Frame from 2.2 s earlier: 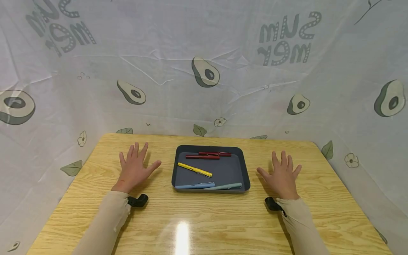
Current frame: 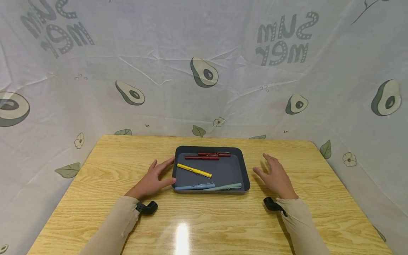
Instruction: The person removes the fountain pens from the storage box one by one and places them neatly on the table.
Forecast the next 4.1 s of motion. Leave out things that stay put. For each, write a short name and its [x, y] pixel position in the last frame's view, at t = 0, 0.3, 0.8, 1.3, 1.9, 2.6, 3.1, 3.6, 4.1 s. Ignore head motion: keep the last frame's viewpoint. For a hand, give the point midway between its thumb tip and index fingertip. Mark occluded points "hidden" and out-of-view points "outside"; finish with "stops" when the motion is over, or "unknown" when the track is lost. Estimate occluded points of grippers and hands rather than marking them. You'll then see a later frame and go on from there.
yellow fountain pen: [194, 171] [194, 171] [194, 171] [194, 171] [194, 171] [193, 170] [194, 173] [204, 163] [218, 158]
right hand: [262, 161] [262, 161] [260, 160] [254, 159] [224, 161] [210, 174] [210, 177] [220, 168] [237, 161]

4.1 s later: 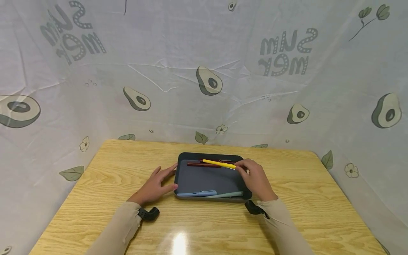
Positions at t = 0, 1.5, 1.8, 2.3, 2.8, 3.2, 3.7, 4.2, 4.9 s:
yellow fountain pen: [220, 164] [248, 157] [253, 155] [260, 158] [266, 169] [270, 181] [271, 181] [270, 187] [270, 187]
right hand: [238, 168] [266, 160] [271, 159] [277, 162] [279, 167] [278, 175] [278, 174] [274, 170] [264, 169]

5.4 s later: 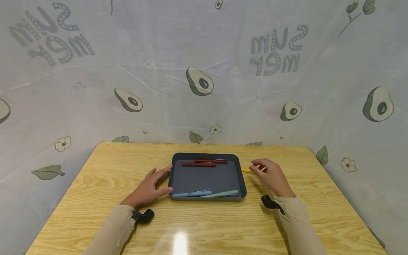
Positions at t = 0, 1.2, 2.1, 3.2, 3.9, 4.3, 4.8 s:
left hand: [176, 177] [173, 188] [174, 184] unknown
right hand: [254, 165] [246, 179] [212, 192] [210, 197] [213, 194] [214, 193] [217, 189]

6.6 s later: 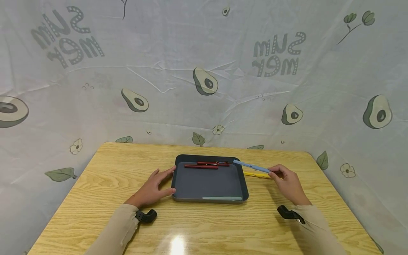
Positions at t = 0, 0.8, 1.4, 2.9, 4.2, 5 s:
right hand: [271, 172] [277, 170] [274, 172] [253, 162] [247, 165] [241, 166]

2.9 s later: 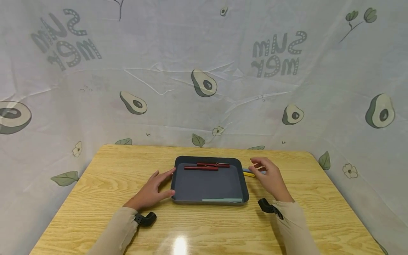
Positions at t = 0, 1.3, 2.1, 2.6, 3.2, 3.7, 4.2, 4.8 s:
dark red fountain pen: [201, 169] [201, 169] [201, 169] [201, 169] [201, 168] [201, 167] [202, 172] [201, 180]
right hand: [253, 163] [246, 167] [241, 168] [227, 165] [216, 170] [217, 171] [217, 176] [217, 179]

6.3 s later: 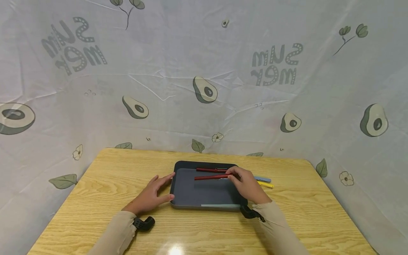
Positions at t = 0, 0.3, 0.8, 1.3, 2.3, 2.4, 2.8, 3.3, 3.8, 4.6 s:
dark red fountain pen: [212, 177] [215, 177] [218, 174] [222, 173] [230, 169] [231, 168] [233, 166] [235, 164] [240, 162] [249, 163]
right hand: [230, 176] [233, 176] [237, 174] [241, 175] [248, 172] [249, 171] [251, 171] [253, 170] [257, 168] [265, 169]

